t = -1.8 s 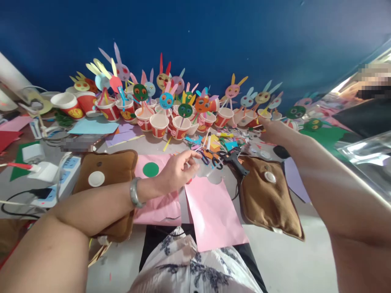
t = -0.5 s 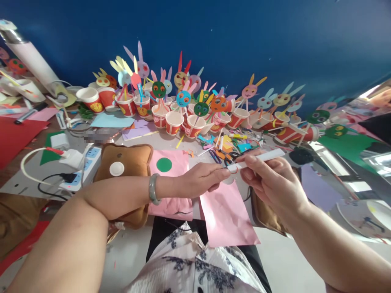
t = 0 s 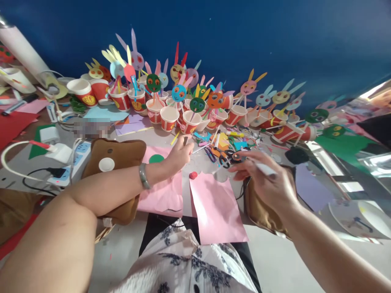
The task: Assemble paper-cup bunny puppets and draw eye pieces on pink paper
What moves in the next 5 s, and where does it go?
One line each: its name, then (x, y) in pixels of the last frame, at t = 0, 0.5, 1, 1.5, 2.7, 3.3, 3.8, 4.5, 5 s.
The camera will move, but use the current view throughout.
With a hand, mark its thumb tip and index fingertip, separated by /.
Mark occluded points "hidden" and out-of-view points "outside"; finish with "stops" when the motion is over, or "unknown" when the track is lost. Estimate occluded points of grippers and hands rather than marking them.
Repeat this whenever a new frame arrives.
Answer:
white marker pen: (261, 168) (205, 169) (216, 164) (211, 168) (211, 169) (212, 169) (211, 169) (211, 169) (217, 168)
small red bottle cap: (193, 175) (198, 173) (203, 172) (197, 176) stops
left hand: (193, 142)/(193, 139) (207, 161)/(204, 168) (196, 201)/(199, 193) (189, 205)/(199, 202) (190, 201)/(196, 195) (188, 201)/(199, 198) (197, 197)/(199, 193) (196, 192)/(197, 192) (199, 197)/(196, 198)
right hand: (247, 161)/(238, 156) (195, 176)/(194, 174) (203, 174)/(202, 169) (199, 182)/(197, 175) (199, 182)/(197, 175) (200, 183)/(198, 177) (198, 182)/(197, 177) (201, 182)/(198, 174) unknown

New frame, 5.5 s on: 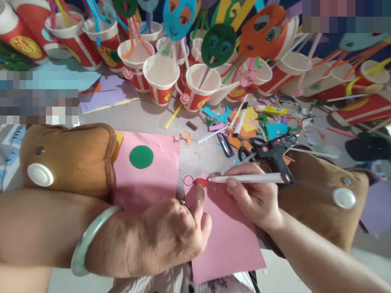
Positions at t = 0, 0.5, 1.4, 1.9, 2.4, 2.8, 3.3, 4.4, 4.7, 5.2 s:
white marker pen: (247, 178) (243, 184) (238, 192) (237, 200) (239, 193) (244, 189) (217, 155) (197, 160) (201, 157) (267, 197)
left hand: (184, 215)/(187, 213) (177, 206)/(186, 209) (177, 207)/(184, 212) (178, 208)/(189, 210) (177, 209)/(183, 216) (177, 212)/(182, 219) (184, 221)/(190, 214) (191, 226)/(194, 217) (191, 226)/(194, 213) (193, 218)/(202, 204)
right hand: (227, 176)/(224, 177) (224, 181)/(224, 184) (223, 188)/(225, 192) (222, 194)/(225, 201) (223, 190)/(230, 198) (224, 184)/(229, 188) (197, 168)/(203, 178) (180, 167)/(196, 179) (183, 164)/(200, 174) (236, 191)/(238, 189)

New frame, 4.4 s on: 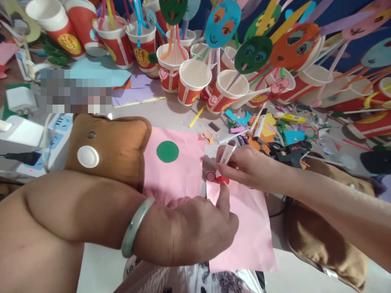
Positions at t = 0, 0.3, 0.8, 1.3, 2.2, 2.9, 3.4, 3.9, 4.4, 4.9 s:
white marker pen: (226, 158) (229, 155) (295, 197) (241, 235) (236, 231) (269, 193) (264, 185) (273, 199) (267, 202) (301, 221)
left hand: (216, 220)/(216, 212) (217, 219)/(217, 209) (220, 212)/(227, 200) (212, 191)/(225, 179) unknown
right hand: (210, 163)/(223, 176) (212, 161)/(225, 172) (262, 190)/(264, 189) (233, 237)/(220, 208) (229, 227)/(223, 218) (251, 188)/(246, 189) (249, 183)/(243, 189) (250, 190)/(248, 193) (250, 194)/(246, 196) (277, 203)/(266, 189)

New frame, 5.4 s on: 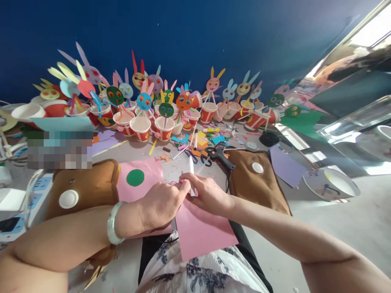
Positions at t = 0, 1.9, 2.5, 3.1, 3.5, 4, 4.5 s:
white marker pen: (191, 173) (311, 149) (266, 134) (255, 133) (272, 134) (281, 206) (260, 233)
small lavender paper circle: hidden hidden hidden hidden hidden (238, 177) (209, 196)
left hand: (175, 196)/(184, 188) (165, 205)/(180, 200) (166, 201)/(179, 202) (163, 208)/(179, 204) (164, 214)/(180, 203) (171, 204)/(180, 198) (202, 203)/(198, 203)
right hand: (188, 194)/(181, 182) (299, 150)/(306, 147) (253, 143)/(256, 140) (244, 137)/(250, 133) (249, 140)/(263, 136) (244, 184)/(250, 201) (219, 211)/(222, 214)

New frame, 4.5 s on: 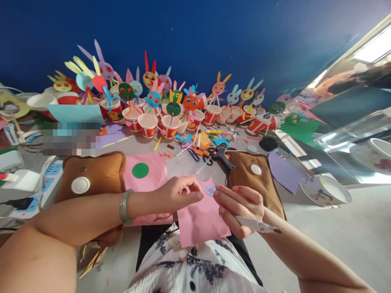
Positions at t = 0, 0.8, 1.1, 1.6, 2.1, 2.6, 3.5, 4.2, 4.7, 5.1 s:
white marker pen: (255, 225) (222, 181) (220, 182) (220, 179) (219, 180) (205, 157) (205, 158) hidden hidden (321, 146)
small lavender paper circle: (210, 190) (199, 189) (197, 188) (198, 184) (197, 187) (192, 163) (186, 164) stops
left hand: (204, 195)/(199, 197) (197, 190)/(196, 192) (196, 185)/(194, 187) (199, 185)/(192, 190) (195, 190)/(192, 192) (193, 200)/(187, 203) (192, 203)/(183, 207) (194, 208)/(185, 212) stops
right hand: (219, 205)/(222, 207) (203, 189)/(211, 186) (201, 188)/(211, 186) (201, 186)/(212, 183) (200, 186)/(210, 183) (196, 165)/(200, 162) (202, 169)/(199, 163) (281, 141)/(287, 139) unknown

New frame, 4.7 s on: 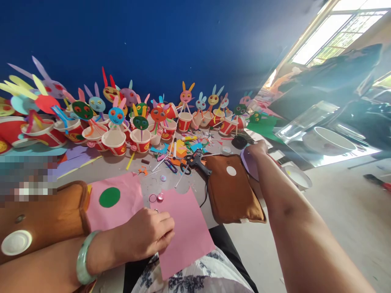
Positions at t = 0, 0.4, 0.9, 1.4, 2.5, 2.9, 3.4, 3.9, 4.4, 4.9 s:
white marker pen: hidden (278, 140) (226, 179) (197, 201) (198, 187) (171, 185) (188, 206) (198, 213) (187, 185) (172, 174)
small red bottle cap: (160, 197) (160, 197) (160, 197) (160, 197) (160, 197) (160, 196) (174, 208) (183, 214) (177, 196) (165, 190)
light blue paper scrap: hidden hidden (206, 183) (178, 205) (170, 180) (162, 173) (160, 169) (163, 183) (161, 186) (159, 187)
left hand: (172, 231)/(164, 237) (172, 234)/(163, 240) (173, 222)/(174, 207) (175, 215)/(173, 207) (159, 186)/(157, 189) (153, 176)/(151, 180) (152, 176)/(151, 178) (154, 189)/(154, 195) (147, 192)/(150, 198) (148, 201)/(152, 206)

